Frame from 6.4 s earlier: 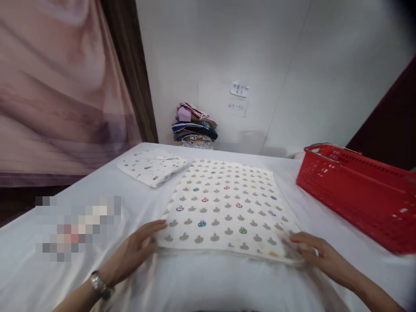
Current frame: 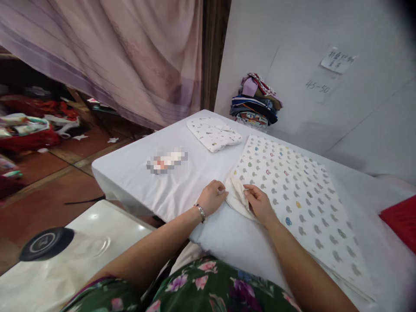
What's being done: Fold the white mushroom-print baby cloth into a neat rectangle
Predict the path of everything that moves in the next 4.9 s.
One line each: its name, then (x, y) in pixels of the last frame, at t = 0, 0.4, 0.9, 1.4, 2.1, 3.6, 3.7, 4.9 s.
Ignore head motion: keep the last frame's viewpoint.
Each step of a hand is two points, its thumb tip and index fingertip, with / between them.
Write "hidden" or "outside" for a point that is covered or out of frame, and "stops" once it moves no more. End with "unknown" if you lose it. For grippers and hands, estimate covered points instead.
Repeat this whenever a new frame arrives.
left hand: (227, 193)/(225, 193) (228, 192)/(224, 189) (226, 192)/(224, 193) (231, 189)/(226, 190) (229, 192)/(228, 185) (229, 191)/(226, 192) stops
right hand: (245, 192)/(242, 189) (236, 200)/(232, 196) (242, 196)/(237, 194) (231, 203)/(230, 196) (233, 200)/(229, 196) (245, 195)/(240, 188) (245, 195)/(239, 188) (248, 193)/(241, 185)

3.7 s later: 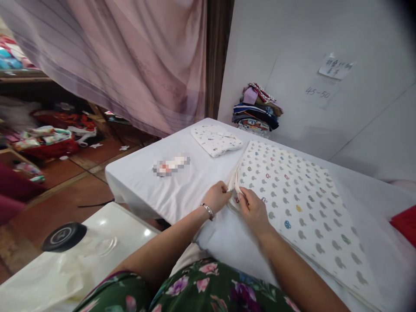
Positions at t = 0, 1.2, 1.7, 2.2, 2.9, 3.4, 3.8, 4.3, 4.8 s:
left hand: (230, 193)/(227, 193) (228, 190)/(226, 194) (230, 187)/(227, 192) (234, 185)/(226, 192) (234, 190)/(226, 187) (229, 190)/(225, 183) stops
right hand: (243, 196)/(237, 190) (245, 194)/(238, 187) (235, 198)/(231, 191) (232, 199)/(227, 194) (301, 257)/(294, 242) (274, 230)/(269, 225) (272, 225)/(266, 222) (270, 229)/(266, 225) (279, 215)/(274, 216)

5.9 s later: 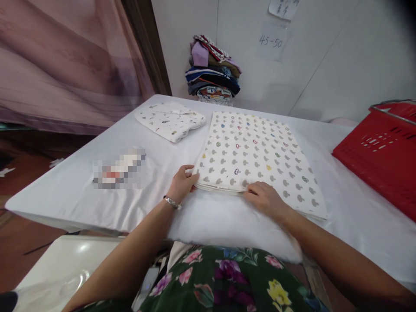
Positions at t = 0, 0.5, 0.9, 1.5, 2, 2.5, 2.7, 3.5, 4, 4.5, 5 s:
right hand: (249, 193)/(249, 198) (246, 196)/(245, 196) (250, 192)/(242, 189) (252, 189)/(243, 184) (247, 194)/(244, 195) (249, 194)/(246, 197) (248, 200)/(247, 203) (232, 197)/(231, 192) (230, 196)/(228, 194) (219, 194)/(215, 187) (210, 207)/(203, 193)

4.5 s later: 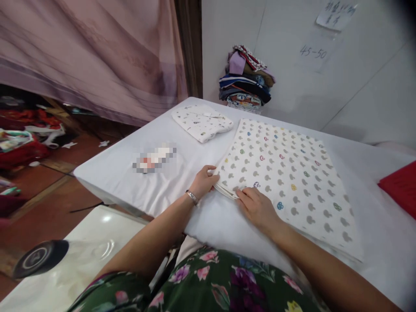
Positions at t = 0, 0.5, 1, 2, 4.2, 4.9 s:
white mushroom-print baby cloth: (283, 171) (282, 171) (277, 171) hidden (260, 163) (258, 165)
right hand: (240, 201)/(236, 192) (228, 211)/(223, 196) (241, 219)/(235, 193) (375, 226)/(364, 221) (357, 241)/(360, 247) (364, 254)/(368, 256)

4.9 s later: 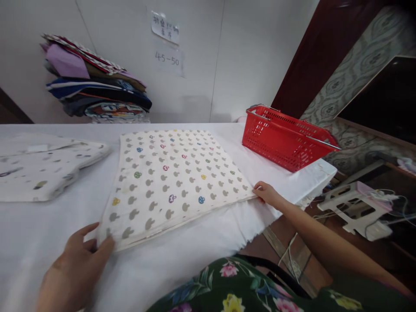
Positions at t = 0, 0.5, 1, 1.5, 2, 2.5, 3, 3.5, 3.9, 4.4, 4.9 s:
right hand: (253, 193)/(255, 192) (240, 181)/(238, 173) (229, 179)/(228, 166) (221, 176)/(220, 166) (201, 170)/(200, 159) (202, 171)/(199, 159) (200, 169)/(199, 159) (198, 166)/(197, 157) (198, 166)/(198, 157) (202, 163)/(201, 157) (211, 180)/(208, 176)

